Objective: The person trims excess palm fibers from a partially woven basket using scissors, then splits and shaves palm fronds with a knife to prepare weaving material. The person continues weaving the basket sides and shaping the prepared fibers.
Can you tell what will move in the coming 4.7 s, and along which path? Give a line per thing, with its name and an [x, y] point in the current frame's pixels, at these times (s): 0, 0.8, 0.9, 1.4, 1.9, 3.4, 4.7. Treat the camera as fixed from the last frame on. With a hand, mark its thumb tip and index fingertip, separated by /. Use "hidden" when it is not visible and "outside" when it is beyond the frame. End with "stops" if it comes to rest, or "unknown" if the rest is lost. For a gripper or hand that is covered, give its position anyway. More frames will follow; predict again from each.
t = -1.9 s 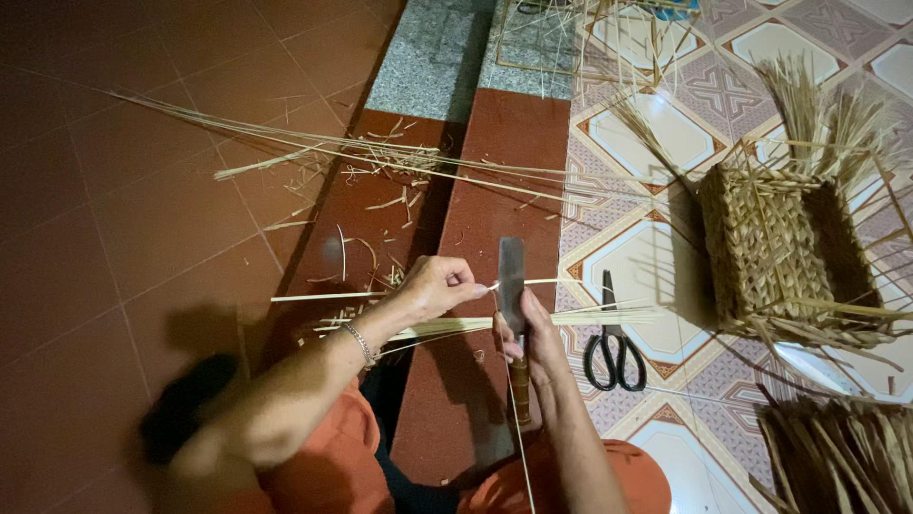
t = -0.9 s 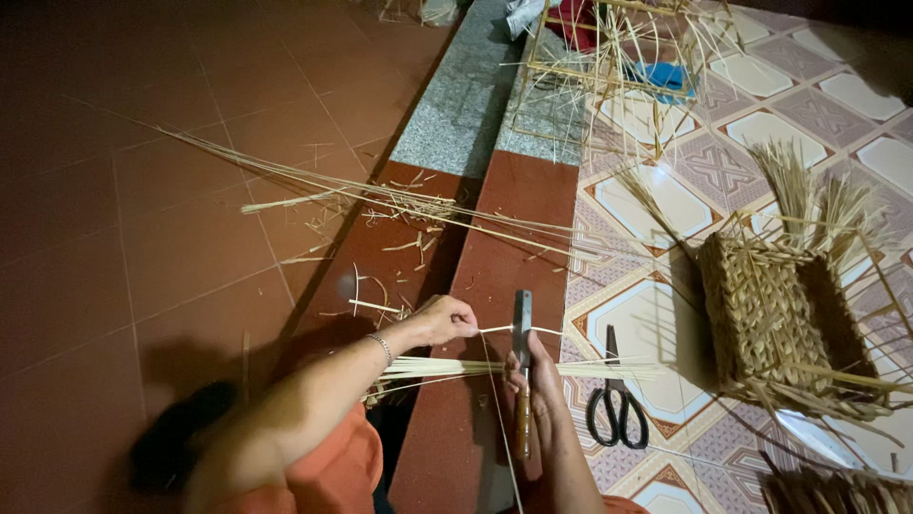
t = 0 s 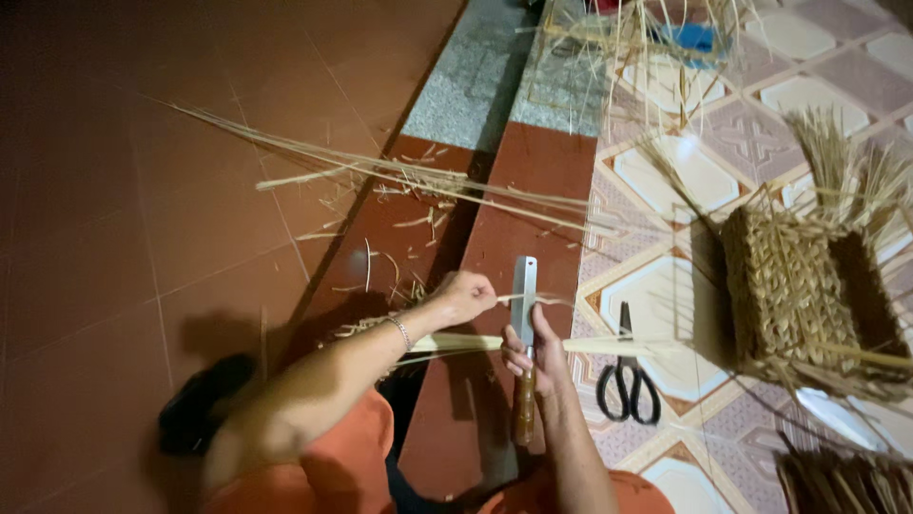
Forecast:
knife with wooden handle: [525, 343] hidden hidden hidden [616, 446] [593, 412] [571, 353]
pale palm strip: [502, 298] [636, 492] [644, 504] [668, 512] [577, 482] [541, 395] [540, 464]
left hand: [497, 296]/[492, 298] [554, 443]/[541, 448] [568, 450]/[556, 452] [576, 445]/[564, 441] [562, 462]/[547, 454] [504, 387]/[495, 387] [495, 387]/[504, 387]
right hand: [542, 305]/[507, 306] [611, 513]/[553, 494] outside/[569, 498] outside/[592, 502] [654, 447]/[589, 419] [632, 404]/[568, 388] [582, 318]/[555, 327]

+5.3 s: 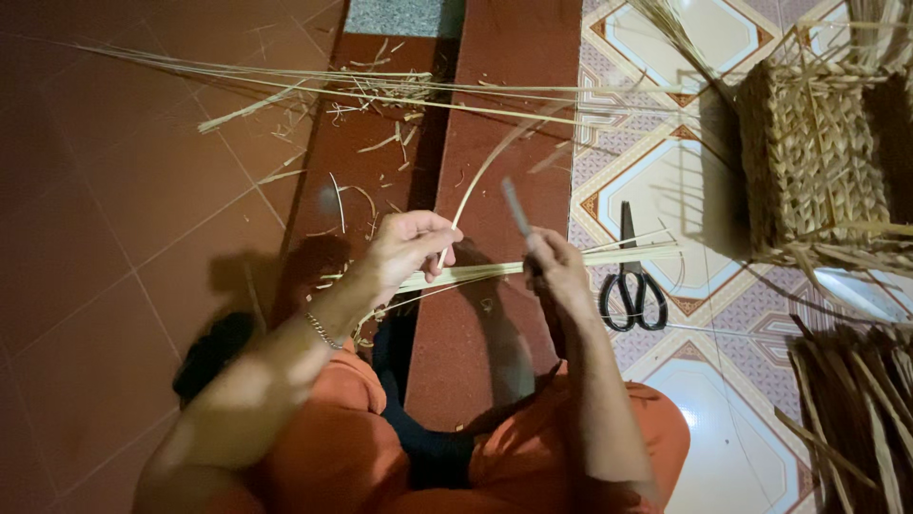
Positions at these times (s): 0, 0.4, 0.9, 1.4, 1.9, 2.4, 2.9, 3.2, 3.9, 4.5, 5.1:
knife with wooden handle: [534, 257] [516, 286] [536, 283] [588, 263] [532, 282] [526, 288] [556, 286] [562, 276] [563, 280] [622, 268] [644, 263]
pale palm strip: [478, 174] [502, 232] [499, 256] [512, 249] [548, 231] [542, 238] [514, 251] [517, 244] [516, 244] [518, 231] [504, 228]
left hand: [449, 235]/[457, 240] [467, 262]/[474, 272] [450, 277]/[450, 292] [400, 283]/[389, 300] [464, 274]/[472, 271] [470, 269]/[467, 273] [424, 267]/[427, 270] [414, 260]/[424, 251] [417, 263]/[418, 268] [369, 249]/[372, 254] [355, 242]/[360, 246]
right hand: [534, 240]/[522, 238] [517, 261]/[506, 239] [531, 260]/[525, 250] [592, 241]/[589, 228] [530, 265]/[521, 246] [525, 274]/[518, 256] [552, 259]/[550, 253] [565, 254]/[565, 240] [567, 257]/[564, 243] [632, 241]/[630, 230] [663, 233]/[662, 223]

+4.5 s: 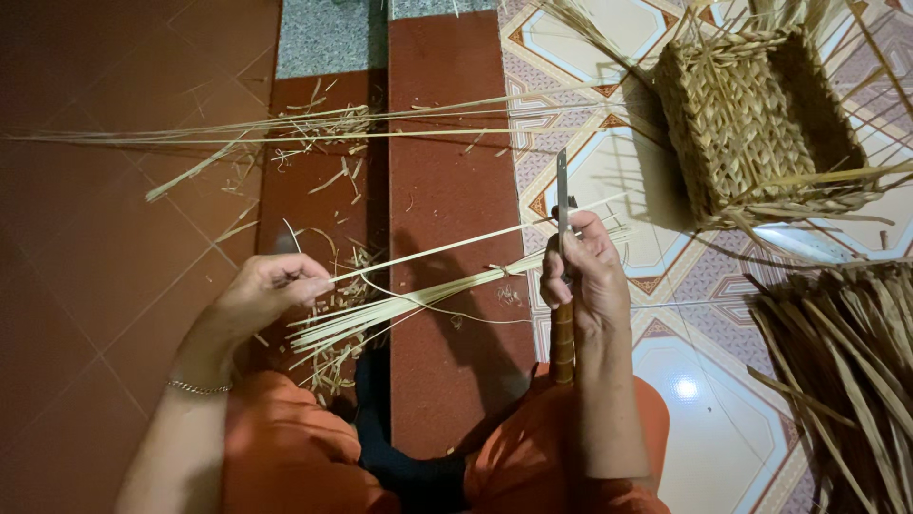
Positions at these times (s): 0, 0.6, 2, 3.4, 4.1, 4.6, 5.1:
knife with wooden handle: [564, 261] [588, 253] [531, 272] [454, 311] [582, 265] [500, 292] [478, 298]
pale palm strip: [464, 243] [451, 242] [415, 252] [464, 270] [409, 260] [384, 248] [324, 210]
left hand: [326, 285]/[330, 290] [311, 281]/[318, 284] [303, 292]/[315, 291] [408, 296]/[406, 297] [362, 282]/[367, 283] [375, 262]/[371, 246] [348, 209]/[371, 197]
right hand: [567, 234]/[565, 225] [598, 222]/[597, 212] [535, 240]/[517, 199] [453, 294]/[433, 273] [592, 222]/[577, 205] [494, 261]/[479, 233] [472, 270]/[456, 237]

